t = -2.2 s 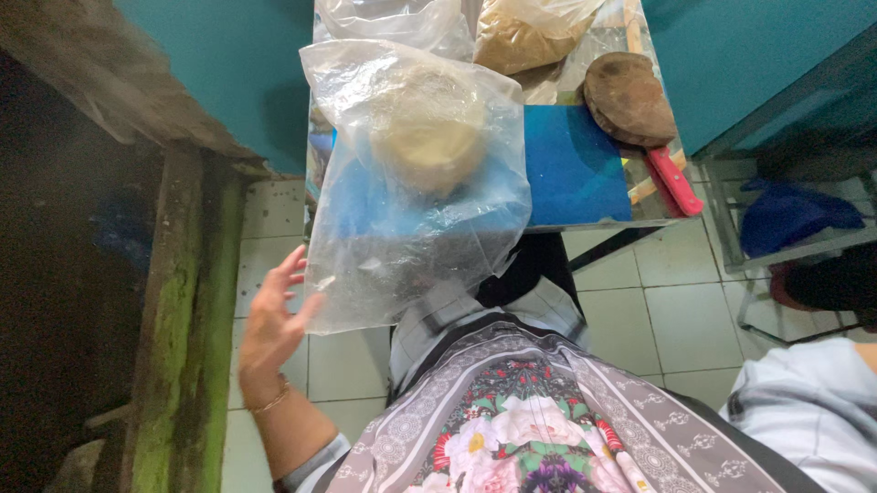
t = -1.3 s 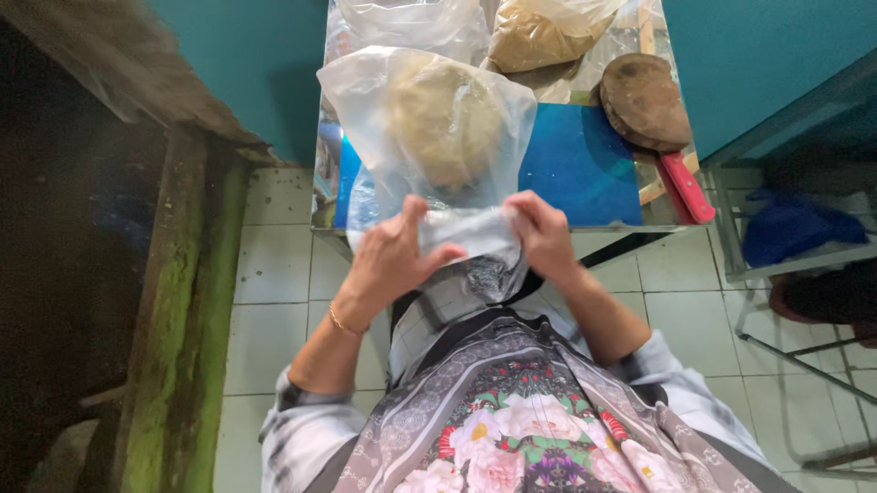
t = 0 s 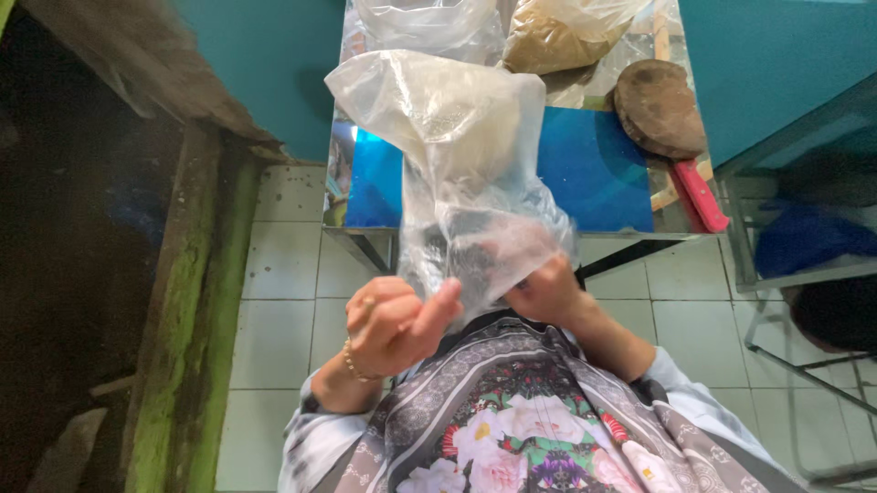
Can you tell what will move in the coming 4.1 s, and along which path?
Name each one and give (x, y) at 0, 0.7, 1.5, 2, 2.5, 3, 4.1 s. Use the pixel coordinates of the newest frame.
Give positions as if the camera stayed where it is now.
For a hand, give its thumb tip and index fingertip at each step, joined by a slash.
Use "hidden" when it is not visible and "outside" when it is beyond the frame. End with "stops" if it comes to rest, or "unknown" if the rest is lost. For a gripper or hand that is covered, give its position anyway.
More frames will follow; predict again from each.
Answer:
clear plastic bag of pastry wrappers: (463, 162) (443, 168) (407, 148) (401, 140) (418, 121) (425, 117) (412, 107)
left hand: (452, 297)/(453, 286) (337, 110)/(333, 112) (292, 43)/(296, 52) (410, 254)/(417, 202) (365, 89)/(372, 56) (388, 118)/(396, 75) (449, 117)/(430, 96)
right hand: (493, 293)/(482, 270) (524, 64)/(518, 57) (508, 67)/(503, 71) (458, 247)/(450, 221) (393, 146)/(382, 91) (393, 138)/(378, 104) (414, 79)/(404, 61)

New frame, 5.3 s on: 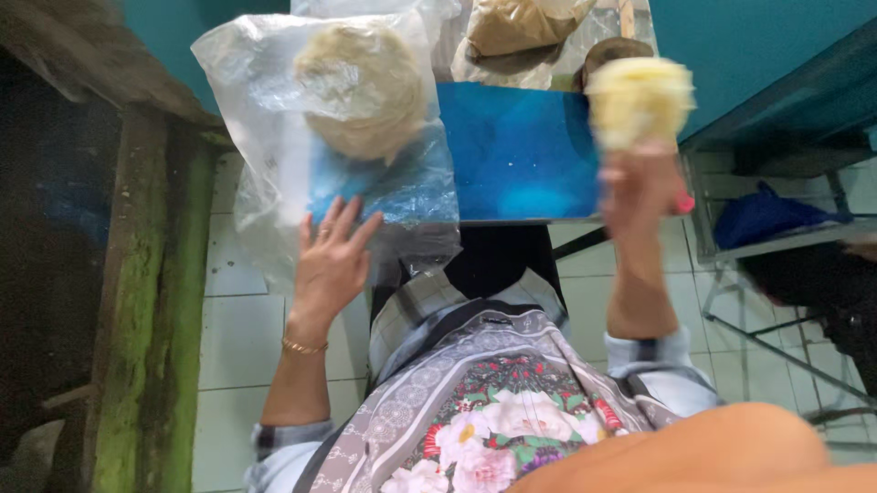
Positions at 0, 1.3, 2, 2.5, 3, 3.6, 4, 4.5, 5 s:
small stack of round pastry wrappers: (640, 104) (523, 170) (519, 167) (520, 163) stops
left hand: (368, 251)/(383, 214) (483, 161)/(477, 140) (484, 159)/(484, 152) (467, 151)/(465, 139) (481, 195)/(482, 180) (472, 187)/(475, 186) (477, 193)/(485, 206) (484, 200)/(483, 212) (482, 188)/(483, 203)
right hand: (609, 166)/(619, 164) (575, 144)/(594, 126) (513, 151)/(515, 129) (494, 209)/(507, 192) (505, 187)/(508, 187) (515, 185)/(512, 183) (496, 214)/(506, 203) (504, 211)/(500, 210) (503, 201)/(502, 199)

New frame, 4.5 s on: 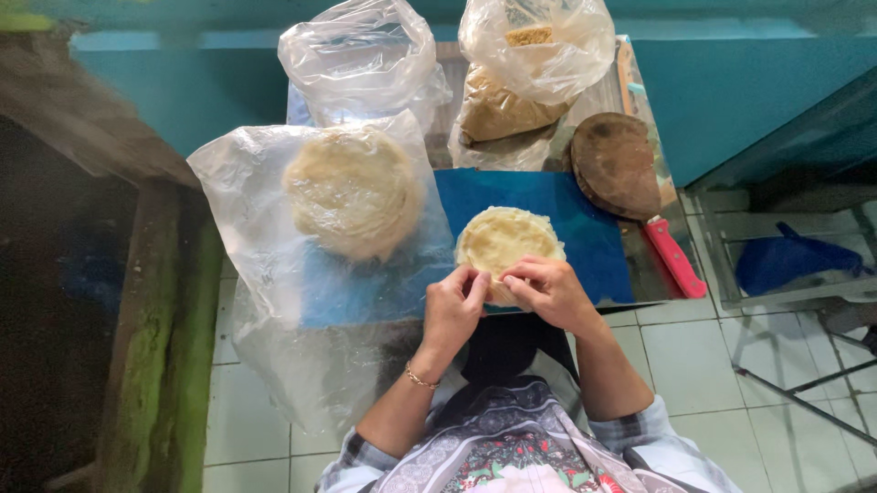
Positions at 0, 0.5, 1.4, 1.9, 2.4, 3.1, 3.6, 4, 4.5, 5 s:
thin round pastry wrapper: (508, 249) (508, 247) (511, 232) (562, 196) (505, 236) (473, 227) (534, 259) (579, 194) (599, 165) (582, 156)
red-handled knife: (655, 229) (655, 229) (655, 229) (655, 229) (655, 229) (655, 229) (655, 229) (655, 229) (631, 237) (714, 212)
left hand: (488, 272)/(488, 283) (485, 259)/(487, 273) (491, 275)/(492, 256) (500, 275)/(507, 256) (467, 214)/(498, 201) (434, 216)/(466, 191) (502, 239)/(520, 230) (556, 169)/(557, 155) (590, 135)/(597, 120) (574, 128)/(585, 115)
right hand: (510, 282)/(505, 280) (508, 271)/(508, 268) (535, 207)/(532, 210) (574, 137)/(575, 140) (526, 227)/(531, 207) (546, 236)/(555, 211) (569, 224)/(565, 223) (639, 200)/(651, 185) (625, 241)/(628, 220) (702, 221)/(708, 208)

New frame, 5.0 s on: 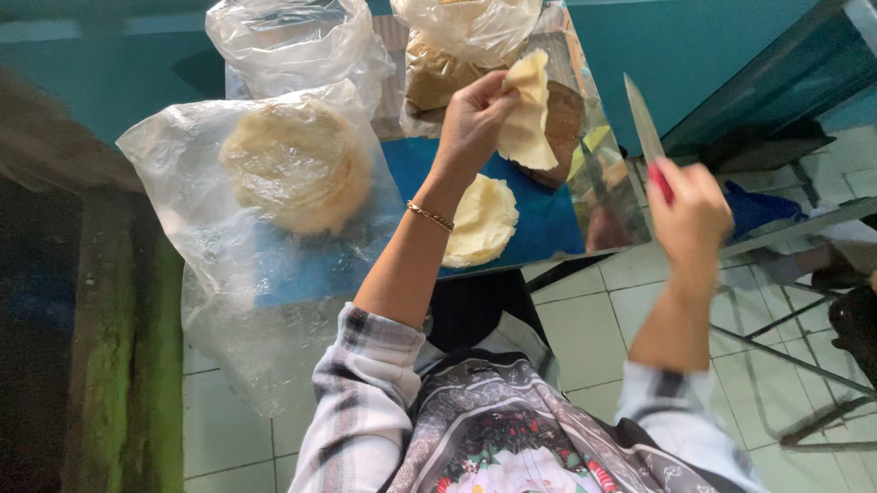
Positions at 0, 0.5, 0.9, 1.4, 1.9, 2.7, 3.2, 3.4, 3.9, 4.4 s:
thin round pastry wrapper: (526, 115) (491, 130) (483, 142) (579, 172) (561, 154) stops
thin round pastry wrapper: hidden hidden hidden hidden hidden (465, 213) (463, 203) (462, 202) (494, 164) (464, 178)
red-handled knife: (655, 162) (578, 80) (562, 61) (570, 72) stops
left hand: (520, 93)/(530, 80) (480, 114)/(489, 99) (475, 119)/(485, 107) (561, 148)/(574, 137) (536, 133)/(539, 96) (452, 255)/(450, 237) (484, 268)/(480, 245) (492, 244)/(469, 236) (475, 238)/(466, 237) (422, 211)/(454, 196)
right hand: (650, 177)/(654, 164) (574, 86)/(571, 72) (538, 83)/(547, 65) (629, 106)/(569, 119) (582, 133)/(588, 118) (501, 248)/(502, 222) (491, 202)/(491, 197) (486, 196)/(487, 194) (518, 134)/(515, 137) (484, 220)/(480, 212)

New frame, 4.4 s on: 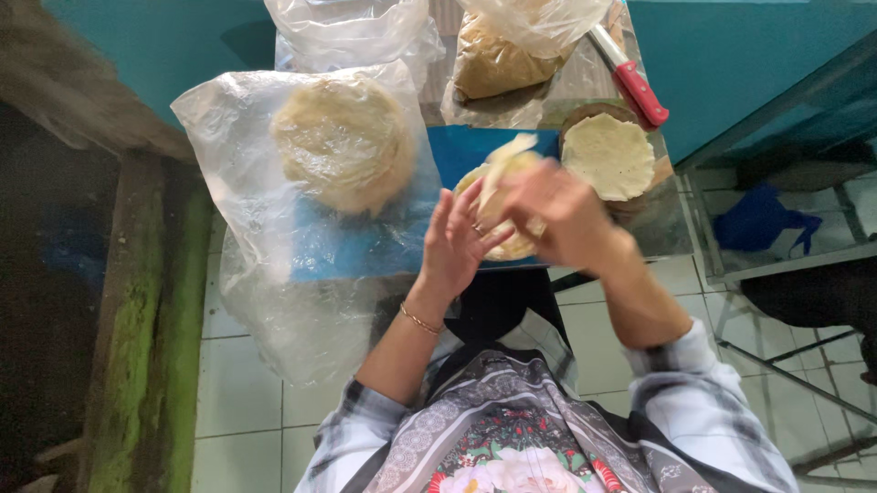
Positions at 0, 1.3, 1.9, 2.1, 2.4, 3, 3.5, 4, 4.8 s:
thin round pastry wrapper: (504, 171) (532, 255) (506, 260) (505, 259) (508, 265) (505, 273) (504, 275) (515, 277) (613, 145)
left hand: (456, 201)/(488, 189) (525, 271)/(529, 247) (509, 246)/(514, 232) (511, 247)/(512, 234) (514, 249)/(509, 243) (502, 256)/(504, 239) (502, 252)/(505, 243) (519, 258)/(509, 248) (598, 124)/(593, 102)
right hand: (519, 216)/(516, 208) (569, 256)/(577, 246) (517, 265)/(526, 249) (511, 266)/(522, 246) (519, 271)/(526, 253) (528, 271)/(531, 254) (518, 266)/(523, 263) (539, 254)/(543, 240) (635, 122)/(646, 113)

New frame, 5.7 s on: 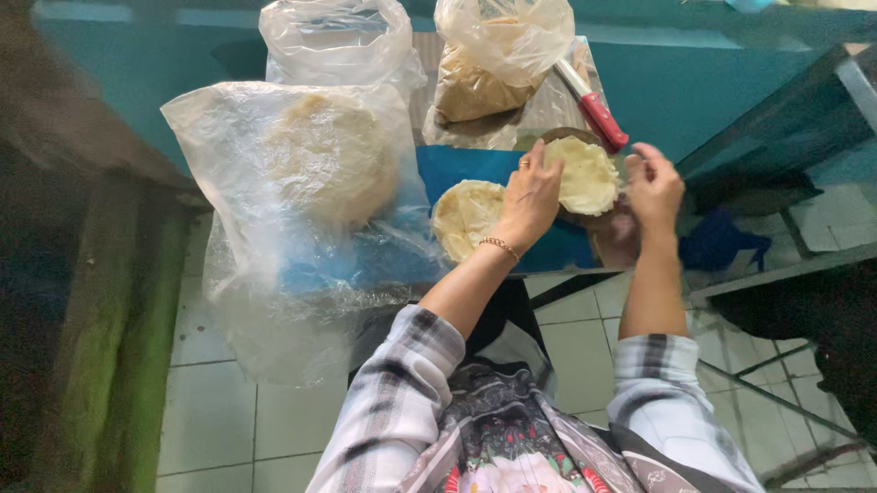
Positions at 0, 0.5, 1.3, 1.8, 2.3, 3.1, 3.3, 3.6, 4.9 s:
thin round pastry wrapper: hidden (478, 221) (482, 218) (568, 172) (505, 259) (594, 141) (579, 146) (571, 173) (574, 174)
left hand: (550, 186)/(562, 166) (466, 261)/(466, 245) (463, 268)/(462, 254) (471, 266)/(463, 243) (493, 240)/(493, 242) (562, 134)/(558, 129) (551, 163)/(551, 162) (538, 195)/(542, 189) (473, 258)/(473, 254)
right hand: (632, 148)/(646, 135) (532, 234)/(531, 223) (521, 203)/(513, 194) (600, 155)/(593, 146) (543, 219)/(526, 213) (627, 141)/(636, 133) (612, 176)/(609, 165) (600, 202)/(594, 194) (486, 262)/(487, 249)

